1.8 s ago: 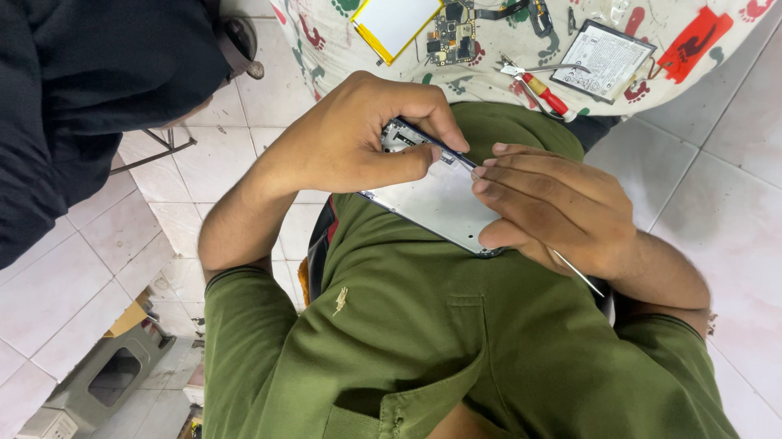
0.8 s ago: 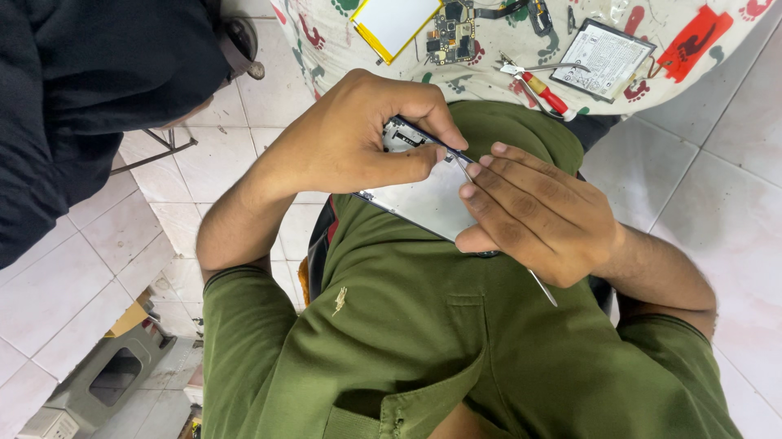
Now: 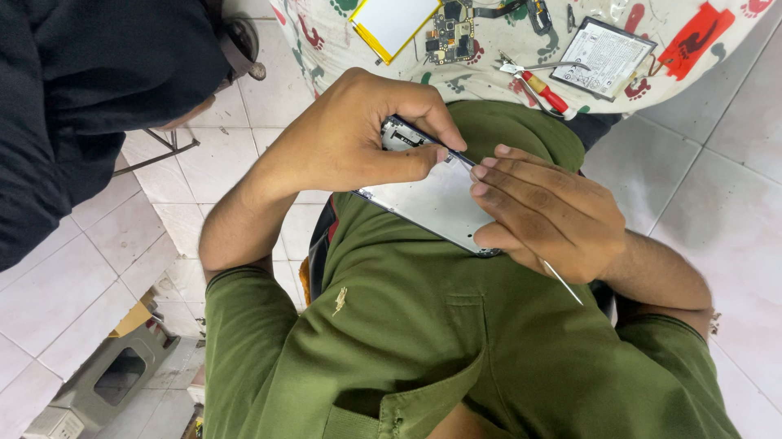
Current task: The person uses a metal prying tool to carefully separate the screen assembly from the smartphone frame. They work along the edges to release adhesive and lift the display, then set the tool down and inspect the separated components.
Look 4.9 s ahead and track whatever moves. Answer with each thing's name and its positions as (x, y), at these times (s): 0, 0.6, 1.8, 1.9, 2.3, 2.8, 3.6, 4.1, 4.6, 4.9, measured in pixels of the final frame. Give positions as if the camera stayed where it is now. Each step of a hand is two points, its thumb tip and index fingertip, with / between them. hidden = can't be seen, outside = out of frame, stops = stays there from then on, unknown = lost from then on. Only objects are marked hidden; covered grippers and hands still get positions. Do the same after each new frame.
smartphone frame with silver plate: (436, 193) (438, 193) (442, 194) (447, 194) (450, 198) (450, 197) (451, 199) (458, 198) stops
thin metal prying tool: (519, 234) (543, 222) (549, 221) (576, 220) (599, 147) (559, 133) (541, 101) (536, 95) (534, 100) (519, 105)
left hand: (432, 156)/(449, 145) (428, 157)/(450, 142) (431, 160)/(451, 146) (433, 162)/(447, 150) (436, 174)/(443, 157) (436, 178)/(434, 141) (445, 176)/(440, 138) (448, 180)/(449, 141) (457, 180)/(458, 136) (460, 179)/(457, 134)
right hand: (466, 237)/(484, 183) (492, 219)/(499, 176) (498, 231)/(496, 184) (538, 234)/(519, 186) (544, 115)/(511, 128) (480, 168)/(477, 159) (481, 164)/(474, 160) (483, 166)/(466, 156) (487, 164)/(472, 156) (490, 163)/(476, 155)

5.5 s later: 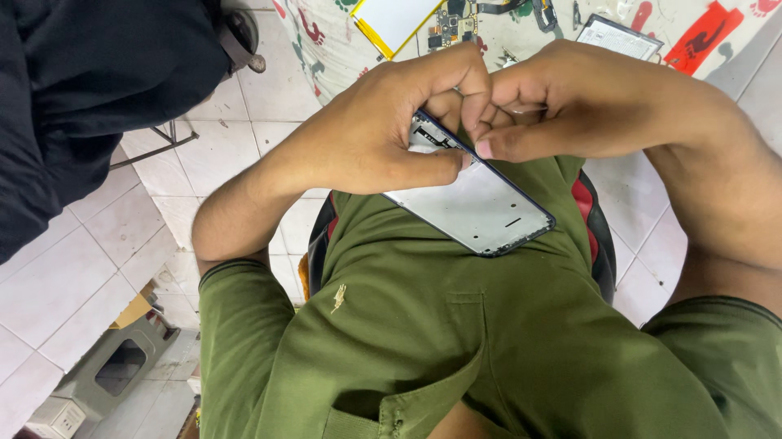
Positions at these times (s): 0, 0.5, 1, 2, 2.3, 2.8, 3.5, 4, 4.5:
smartphone frame with silver plate: (459, 189) (461, 191) (457, 180) (454, 207) (449, 208) (438, 223) (435, 227) (430, 225) (426, 229)
thin metal prying tool: (533, 109) (523, 110) (530, 41) (541, 87) (537, 97) (536, 136) (524, 135) (529, 166) (540, 153)
left hand: (459, 164)/(458, 123) (459, 167)/(465, 134) (454, 117)/(470, 67) (458, 151)/(465, 110) (454, 154)/(460, 126) (443, 178)/(450, 152) (446, 185)/(453, 148) (441, 184)/(452, 144) (438, 188)/(455, 141)
right hand: (493, 150)/(489, 147) (499, 155)/(483, 143) (487, 106)/(488, 122) (488, 141)/(490, 158) (486, 145)/(487, 163) (482, 171)/(468, 174) (483, 177)/(481, 184) (471, 182)/(470, 193) (471, 183)/(462, 185)

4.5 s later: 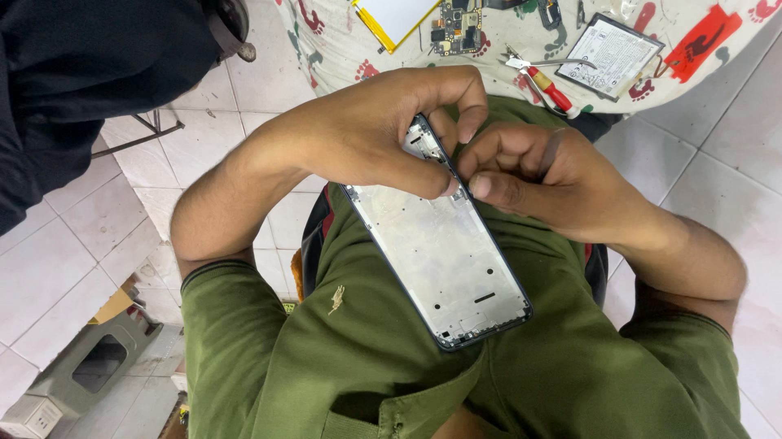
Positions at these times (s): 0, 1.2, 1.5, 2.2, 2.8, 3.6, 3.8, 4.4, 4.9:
thin metal prying tool: (547, 159) (555, 171) (555, 171) (559, 146) (586, 170) (592, 176) (592, 176) (581, 147) (561, 116)
left hand: (446, 190)/(464, 144) (445, 195)/(466, 140) (442, 195)/(463, 137) (442, 200)/(464, 149) (448, 202)/(472, 105) (452, 211)/(471, 131) (450, 212)/(471, 124) (440, 211)/(465, 144) (456, 203)/(482, 122)
right hand: (477, 186)/(468, 188) (483, 193)/(477, 198) (485, 191)/(474, 198) (481, 206)/(475, 195) (496, 198)/(493, 183) (499, 204)/(493, 189) (500, 204)/(494, 189) (499, 209)/(491, 194) (505, 200)/(487, 177)

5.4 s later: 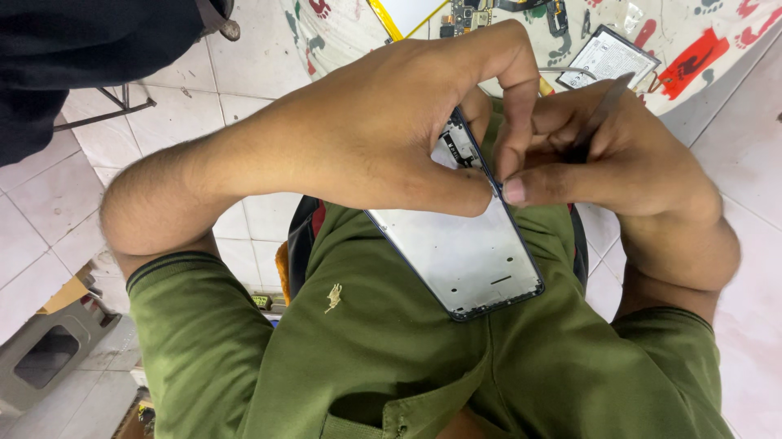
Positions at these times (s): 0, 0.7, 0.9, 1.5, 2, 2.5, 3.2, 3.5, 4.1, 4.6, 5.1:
smartphone frame with silver plate: (452, 224) (454, 229) (455, 229) (455, 228) (455, 223) (453, 222) (452, 225) (461, 230) (454, 224) (451, 217) (448, 208)
thin metal prying tool: (591, 126) (586, 142) (587, 135) (568, 121) (595, 107) (580, 124) (573, 121) (572, 112) (620, 111) (620, 116) (567, 108)
left hand: (474, 200)/(498, 119) (479, 206)/(514, 115) (479, 205)/(510, 117) (486, 207)/(515, 119) (475, 201)/(507, 112) (480, 201)/(520, 104) (470, 208)/(511, 115) (494, 220)/(511, 168) (478, 208)/(510, 115) (466, 192)/(503, 108) (470, 155)/(506, 101)
right hand: (521, 197)/(507, 174) (519, 199)/(514, 190) (522, 201)/(516, 197) (520, 202)/(507, 183) (523, 197)/(508, 167) (516, 193)/(506, 180) (516, 204)/(504, 191) (533, 213)/(526, 200) (518, 198)/(514, 167) (518, 194)/(511, 166) (507, 164)/(499, 160)

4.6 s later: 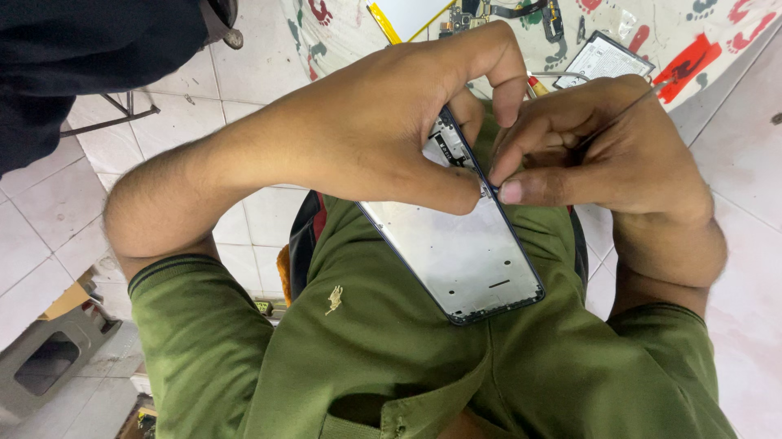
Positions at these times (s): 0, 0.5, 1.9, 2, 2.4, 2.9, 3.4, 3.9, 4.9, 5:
smartphone frame with silver plate: (450, 221) (447, 213) (440, 208) (440, 208) (438, 203) (442, 200) (444, 211) (443, 182) (451, 209) (452, 209)
thin metal prying tool: (611, 122) (560, 114) (550, 121) (550, 121) (557, 129) (567, 138) (561, 122) (581, 124) (570, 106) (567, 104)
left hand: (464, 196)/(498, 114) (467, 160)/(501, 108) (467, 176)/(511, 95) (466, 176)/(510, 98) (462, 173)/(501, 93) (468, 170)/(507, 77) (466, 184)/(511, 95) (461, 155)/(492, 80) (467, 192)/(488, 151) (467, 192)/(492, 154)
right hand: (515, 198)/(507, 171) (503, 169)/(496, 165) (502, 180)/(498, 177) (506, 183)/(500, 181) (500, 175)/(494, 173) (502, 164)/(496, 165) (505, 188)/(495, 177) (499, 158)/(500, 148) (506, 178)/(494, 151) (504, 178)/(493, 153)

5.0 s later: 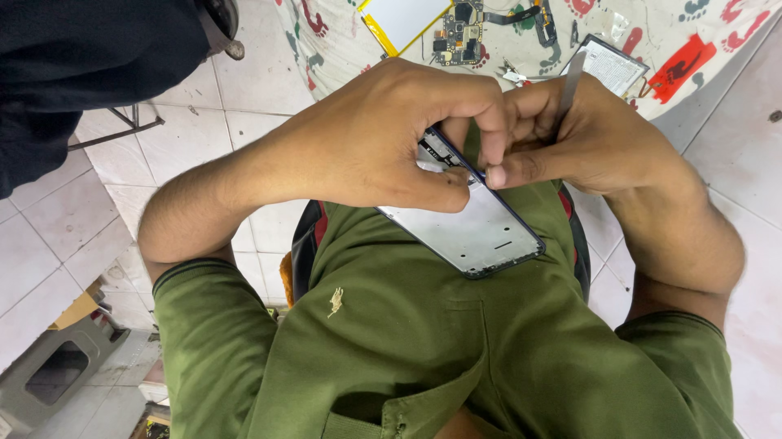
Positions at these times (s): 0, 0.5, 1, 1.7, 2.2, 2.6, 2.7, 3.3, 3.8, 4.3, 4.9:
smartphone frame with silver plate: (450, 212) (446, 209) (451, 211) (452, 206) (455, 199) (455, 199) (456, 199) (455, 199) (463, 203) (460, 194) (458, 183)
thin metal prying tool: (565, 105) (573, 144) (576, 146) (599, 170) (588, 179) (588, 145) (588, 142) (568, 126) (542, 102) (523, 99) (523, 94)
left hand: (464, 195)/(488, 158) (453, 181)/(459, 159) (456, 188)/(458, 152) (481, 186)/(471, 138) (486, 167)/(476, 144) (483, 152)/(469, 139) (480, 142)/(473, 133) (485, 133)/(481, 119) (500, 147)/(496, 129) (504, 133)/(503, 116) (499, 120)/(501, 110)
right hand: (502, 180)/(492, 155) (487, 176)/(506, 157) (489, 176)/(491, 166) (500, 180)/(507, 158) (504, 162)/(515, 136) (500, 163)/(513, 151) (498, 163)/(510, 152) (499, 169)/(508, 157) (505, 175)/(485, 155) (499, 163)/(477, 144) (499, 141)/(503, 133)

